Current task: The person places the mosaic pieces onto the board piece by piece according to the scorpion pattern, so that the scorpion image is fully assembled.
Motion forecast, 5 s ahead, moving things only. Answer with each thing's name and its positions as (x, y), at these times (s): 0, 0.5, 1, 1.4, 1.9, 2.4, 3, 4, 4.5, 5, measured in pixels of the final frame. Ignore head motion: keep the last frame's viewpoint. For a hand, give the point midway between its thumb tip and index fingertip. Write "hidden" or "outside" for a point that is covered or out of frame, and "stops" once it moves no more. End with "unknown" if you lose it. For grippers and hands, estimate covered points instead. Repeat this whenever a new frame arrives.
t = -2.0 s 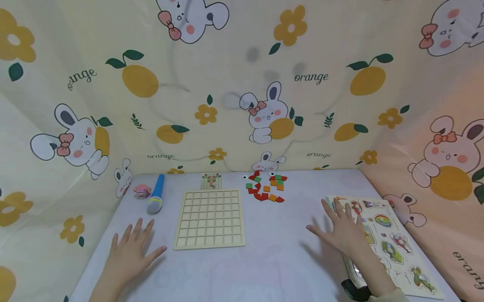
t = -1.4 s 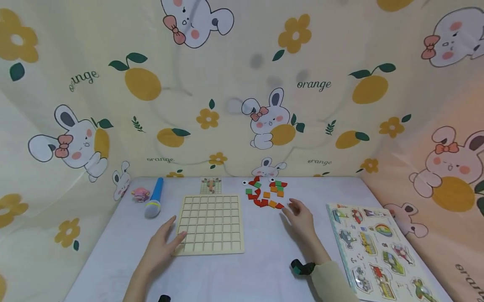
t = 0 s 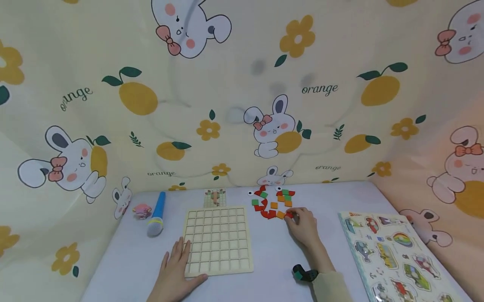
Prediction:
red quarter-circle mosaic piece: (290, 214) (292, 211) (256, 210) (242, 216) stops
right hand: (292, 214) (291, 210) (256, 210) (244, 216) (245, 216) (242, 216) (244, 216) (268, 204) (299, 193) (296, 191)

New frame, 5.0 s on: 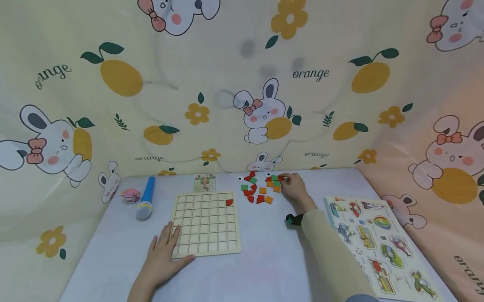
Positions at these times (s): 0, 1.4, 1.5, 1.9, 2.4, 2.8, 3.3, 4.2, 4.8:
red quarter-circle mosaic piece: (281, 179) (282, 183) (283, 183) (285, 183) (284, 183) (284, 182) (267, 186) (222, 195) (221, 195)
right hand: (285, 179) (286, 183) (286, 183) (286, 183) (289, 183) (289, 183) (267, 187) (227, 195) (227, 195)

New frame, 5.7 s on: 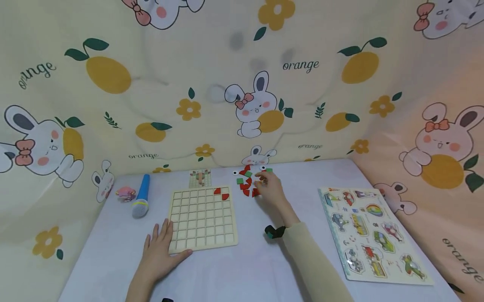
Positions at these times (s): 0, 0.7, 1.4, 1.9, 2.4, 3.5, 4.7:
green square mosaic piece: (269, 181) (269, 181) (269, 181) (270, 179) (240, 189) (218, 197) (217, 198)
right hand: (260, 179) (277, 180) (276, 181) (276, 180) (246, 188) (225, 195) (223, 197)

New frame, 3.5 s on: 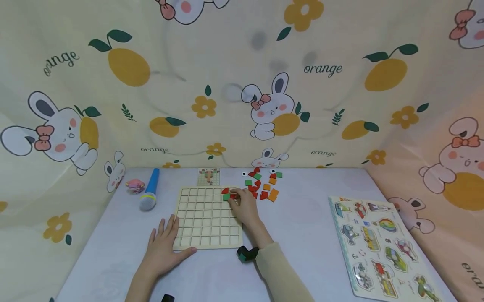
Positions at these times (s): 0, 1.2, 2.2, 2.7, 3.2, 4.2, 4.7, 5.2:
white eye mosaic piece: (244, 173) (244, 173) (244, 173) (244, 174) (244, 174) (220, 193) (219, 189) (217, 189)
right hand: (233, 196) (231, 198) (245, 184) (248, 174) (249, 175) (226, 193) (223, 190) (222, 190)

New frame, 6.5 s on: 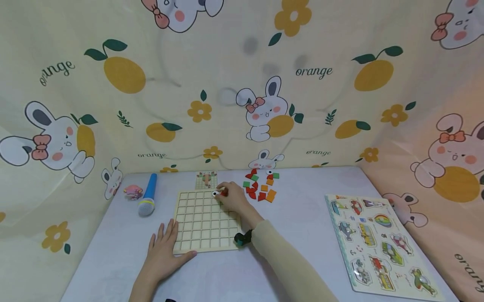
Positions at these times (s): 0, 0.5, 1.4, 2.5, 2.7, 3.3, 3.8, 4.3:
right hand: (221, 192) (248, 186) (257, 196) (251, 200) (251, 201) (253, 202) (252, 202) (247, 200)

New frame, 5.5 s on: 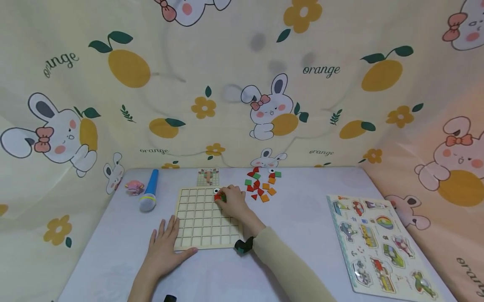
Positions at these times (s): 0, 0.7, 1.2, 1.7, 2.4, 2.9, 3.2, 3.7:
right hand: (220, 197) (220, 197) (226, 193) (266, 189) (278, 190) (279, 182) (278, 181) (273, 180)

